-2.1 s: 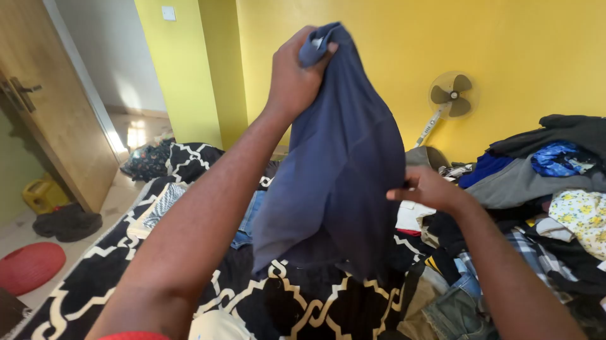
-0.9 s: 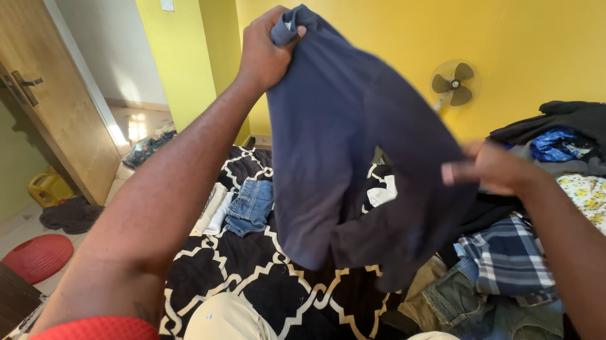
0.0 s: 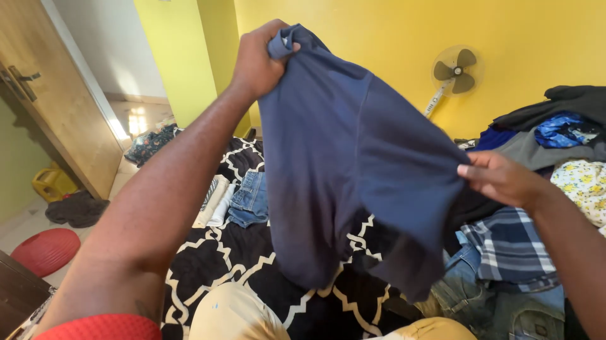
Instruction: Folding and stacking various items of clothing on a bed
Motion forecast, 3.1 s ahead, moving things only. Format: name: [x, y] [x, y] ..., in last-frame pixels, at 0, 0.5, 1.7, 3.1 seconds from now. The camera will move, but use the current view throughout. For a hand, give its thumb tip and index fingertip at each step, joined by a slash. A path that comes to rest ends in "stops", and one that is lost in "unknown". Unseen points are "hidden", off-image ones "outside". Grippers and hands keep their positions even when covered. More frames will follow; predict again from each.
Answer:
navy blue sweatshirt: [341, 161] [335, 150] [296, 147] [289, 146]
left hand: [296, 43]/[293, 41] [290, 38]/[286, 40] [230, 6]/[233, 5] [187, 16]/[180, 18]
right hand: [459, 172]/[445, 173] [458, 189]/[445, 179] [414, 252]/[424, 251] [462, 236]/[460, 226]

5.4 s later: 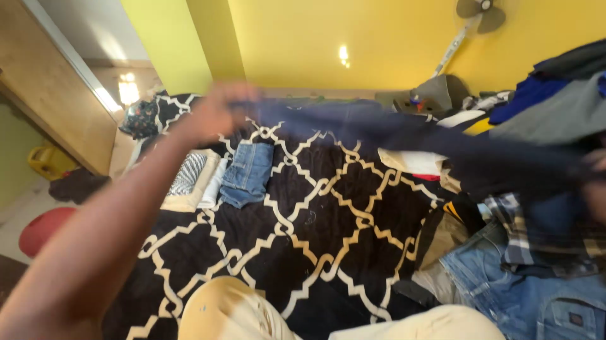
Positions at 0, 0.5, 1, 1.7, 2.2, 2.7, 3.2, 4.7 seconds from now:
navy blue sweatshirt: [379, 127] [330, 228] [317, 221] [320, 209] [321, 209] [326, 211] [331, 210] [334, 205]
left hand: [249, 112]/[263, 114] [276, 295]/[271, 286] [360, 321]/[357, 273] [333, 264]/[338, 265] [328, 262]/[330, 258] [316, 224]/[310, 226] [307, 187]/[303, 185] [311, 167]/[297, 165]
right hand: [560, 194]/[569, 181] [506, 286]/[481, 278] [460, 223]/[442, 222] [351, 202]/[352, 192] [356, 220]/[358, 210] [355, 223]/[356, 219] stops

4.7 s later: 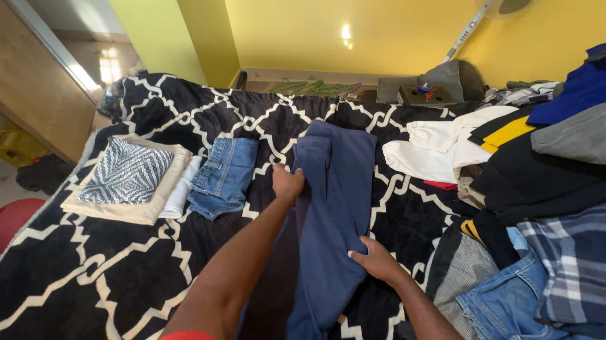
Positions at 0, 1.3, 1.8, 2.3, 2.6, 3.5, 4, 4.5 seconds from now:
navy blue sweatshirt: [327, 222] [328, 226] [325, 232] [321, 236] [317, 234] [318, 244] [326, 228] [326, 224]
left hand: [301, 170]/[284, 167] [311, 184]/[297, 182] [308, 257]/[300, 249] [270, 267]/[260, 257] [251, 311]/[261, 307] [230, 308]/[249, 294] [256, 206]/[258, 204] [282, 235]/[271, 228]
right hand: [349, 250]/[349, 239] [356, 246]/[357, 236] [353, 249]/[361, 235] [336, 332]/[318, 274] outside/[307, 286] [347, 309]/[315, 302] [351, 260]/[350, 252] [348, 261]/[350, 256]

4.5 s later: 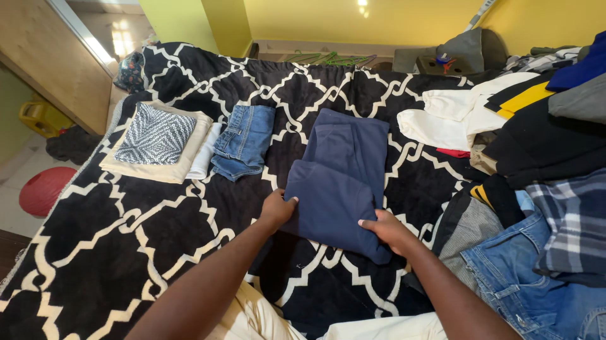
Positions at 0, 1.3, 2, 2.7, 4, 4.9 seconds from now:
navy blue sweatshirt: [339, 189] [343, 189] [340, 187] [334, 204] [350, 214] [348, 210]
left hand: [297, 199]/[287, 193] [297, 208]/[286, 207] [297, 207]/[296, 210] [289, 194]/[295, 180] [310, 205]/[308, 201] [307, 206]/[294, 201]
right hand: [360, 221]/[361, 218] [363, 222]/[373, 229] [337, 267]/[326, 219] [357, 270]/[331, 249] [396, 184]/[406, 184] [328, 229]/[340, 200]

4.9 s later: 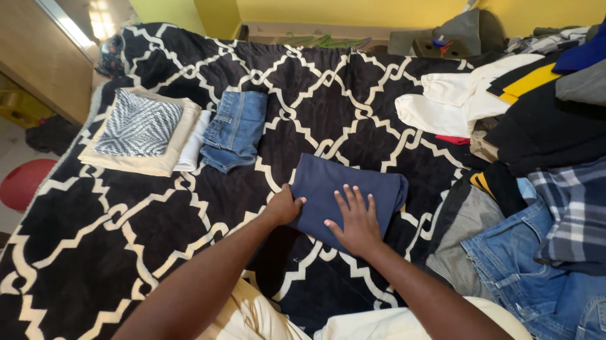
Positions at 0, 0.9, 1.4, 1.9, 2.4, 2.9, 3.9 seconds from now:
navy blue sweatshirt: [346, 200] [341, 208] [337, 209] [242, 147] [125, 108] [124, 123] [141, 119]
left hand: [304, 197]/[289, 191] [314, 197]/[314, 194] [314, 197]/[320, 189] [223, 141]/[228, 128] [115, 136]/[119, 128] [113, 149]/[108, 144] [173, 121]/[138, 106]
right hand: [326, 220]/[337, 190] [379, 198]/[405, 182] [382, 192]/[399, 185] [380, 197]/[383, 191] [377, 198]/[379, 194] [376, 198]/[377, 195] [374, 207]/[377, 199]

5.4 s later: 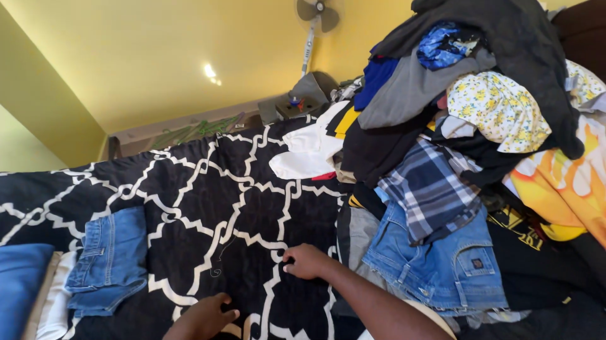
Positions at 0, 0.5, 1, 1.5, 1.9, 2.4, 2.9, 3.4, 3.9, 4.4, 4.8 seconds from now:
dark charcoal garment: [502, 33] [502, 33] [502, 33] [502, 33] [502, 33] [502, 33] [502, 33] [516, 23] outside [210, 304] [216, 295]
left hand: [238, 310]/[229, 302] [245, 314]/[241, 304] [241, 316]/[240, 304] [237, 322]/[241, 314] [239, 324]/[243, 319] [236, 323]/[240, 315] [237, 322]/[238, 312] [234, 322]/[233, 311] [239, 308]/[238, 295] [193, 260]/[231, 254] [230, 281]/[227, 260]
right hand: [283, 269]/[283, 261] [285, 298]/[279, 269] [282, 314]/[281, 298] [290, 320]/[287, 309] [290, 319]/[287, 307] [345, 227]/[342, 220] [583, 90]/[574, 91] [560, 96]/[562, 111] outside outside [276, 232]/[259, 239]

